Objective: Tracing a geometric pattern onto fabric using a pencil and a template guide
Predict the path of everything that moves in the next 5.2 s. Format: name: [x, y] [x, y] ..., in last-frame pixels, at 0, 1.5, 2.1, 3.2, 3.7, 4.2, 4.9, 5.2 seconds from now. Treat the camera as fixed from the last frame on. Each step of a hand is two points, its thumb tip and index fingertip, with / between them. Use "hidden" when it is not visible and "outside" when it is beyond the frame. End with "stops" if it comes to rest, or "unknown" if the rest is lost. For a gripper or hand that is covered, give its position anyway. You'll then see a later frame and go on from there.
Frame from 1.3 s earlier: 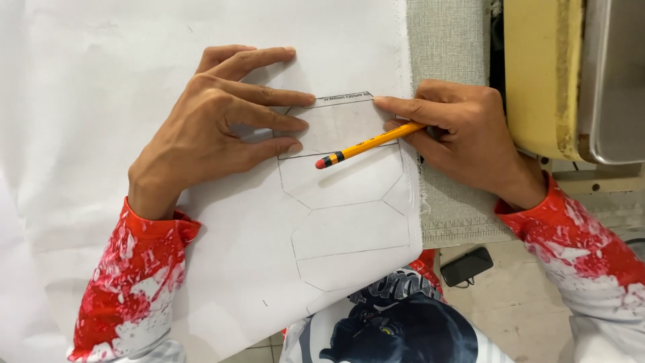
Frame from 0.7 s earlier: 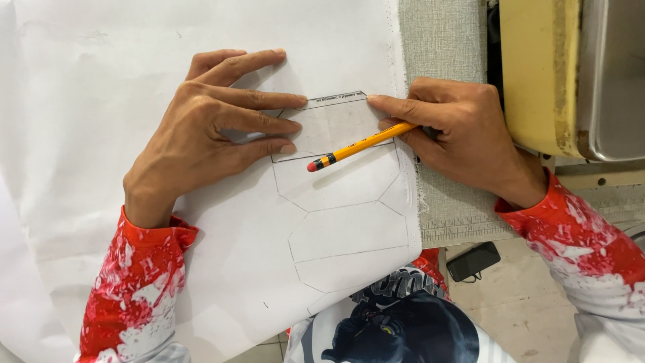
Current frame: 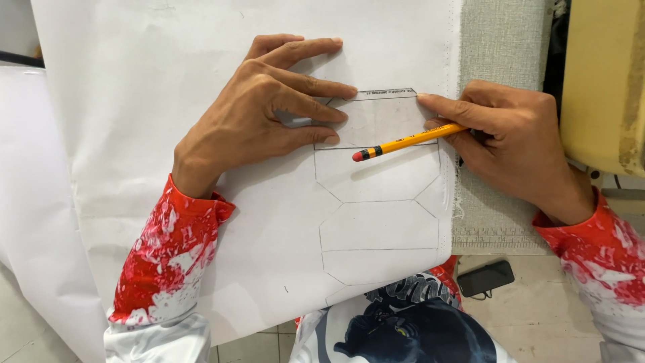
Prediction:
yellow pencil with red eraser: [414, 139] [411, 141] [411, 140] [410, 139] [535, 205] [503, 191] [497, 222] [491, 207]
left hand: [341, 138]/[348, 121] [340, 139]/[351, 121] [340, 140]/[350, 120] [358, 146]/[409, 131] [366, 143]/[413, 135] stops
right hand: [443, 113]/[422, 97] [435, 117]/[421, 96] [435, 116]/[421, 96] [438, 117]/[425, 96] [493, 162]/[489, 144] [473, 159]/[465, 136] [466, 185]/[459, 161] [468, 172]/[459, 146]

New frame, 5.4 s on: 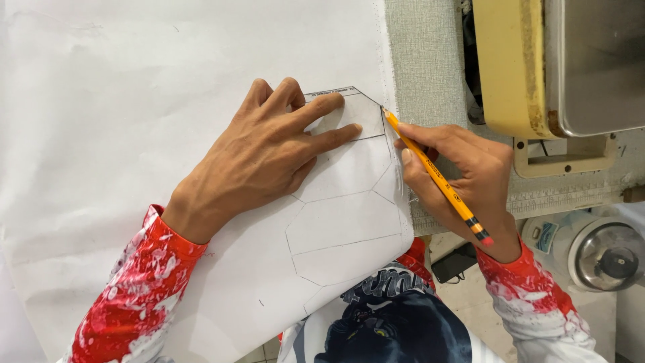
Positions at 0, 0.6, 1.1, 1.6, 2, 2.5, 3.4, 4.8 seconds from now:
yellow pencil with red eraser: [436, 175] [452, 205] [444, 190] [442, 200] [446, 205] [437, 136] [439, 126] [452, 160]
right hand: [406, 146]/[400, 125] [425, 176]/[416, 153] [417, 163]/[406, 139] [417, 171]/[409, 150] [420, 174]/[410, 155] [397, 120]/[394, 99] [391, 105]/[384, 94] [406, 135]/[403, 122]

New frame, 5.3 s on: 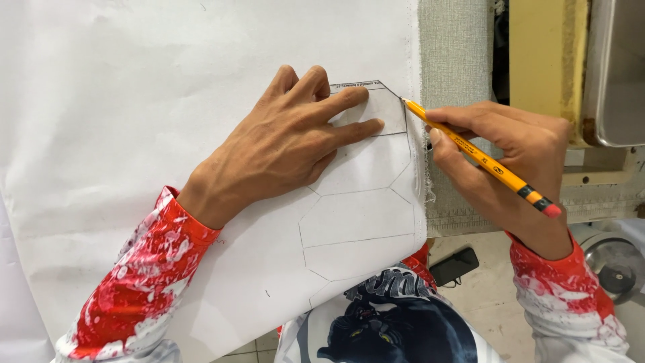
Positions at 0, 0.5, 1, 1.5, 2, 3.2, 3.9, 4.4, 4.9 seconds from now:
yellow pencil with red eraser: [480, 156] [454, 125] [417, 131] [410, 127] [372, 138] outside [302, 48] [305, 52] [262, 57]
left hand: [344, 134]/[381, 124] [343, 137]/[382, 125] [302, 118]/[336, 112] [303, 127]/[321, 127] [302, 121]/[307, 98] [345, 15]/[337, 2] [368, 72]/[367, 73] [366, 76]/[366, 81] [335, 82]/[332, 84]
right hand: [433, 127]/[429, 114] [414, 107]/[411, 78] [379, 121]/[380, 110] [378, 108]/[373, 103] [351, 126]/[337, 116] [371, 134]/[322, 130] [357, 136]/[317, 124] stops

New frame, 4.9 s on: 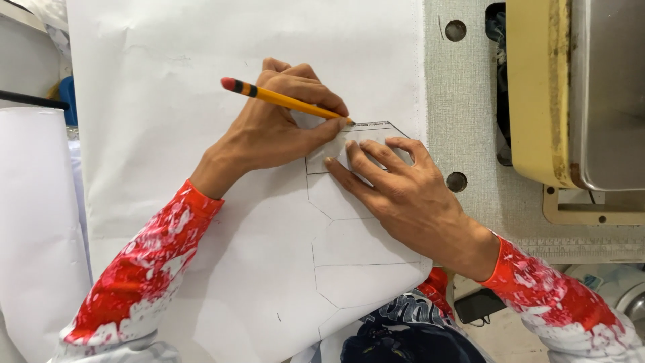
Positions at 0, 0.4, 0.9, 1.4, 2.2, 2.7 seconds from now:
yellow pencil with red eraser: [288, 102] [255, 109] [306, 101] [332, 99] [255, 111] [259, 157]
left hand: [348, 122]/[345, 123] [318, 124]/[319, 125] [356, 123]/[357, 125] [371, 120]/[371, 126] [314, 126]/[312, 129] [313, 140]/[310, 145]

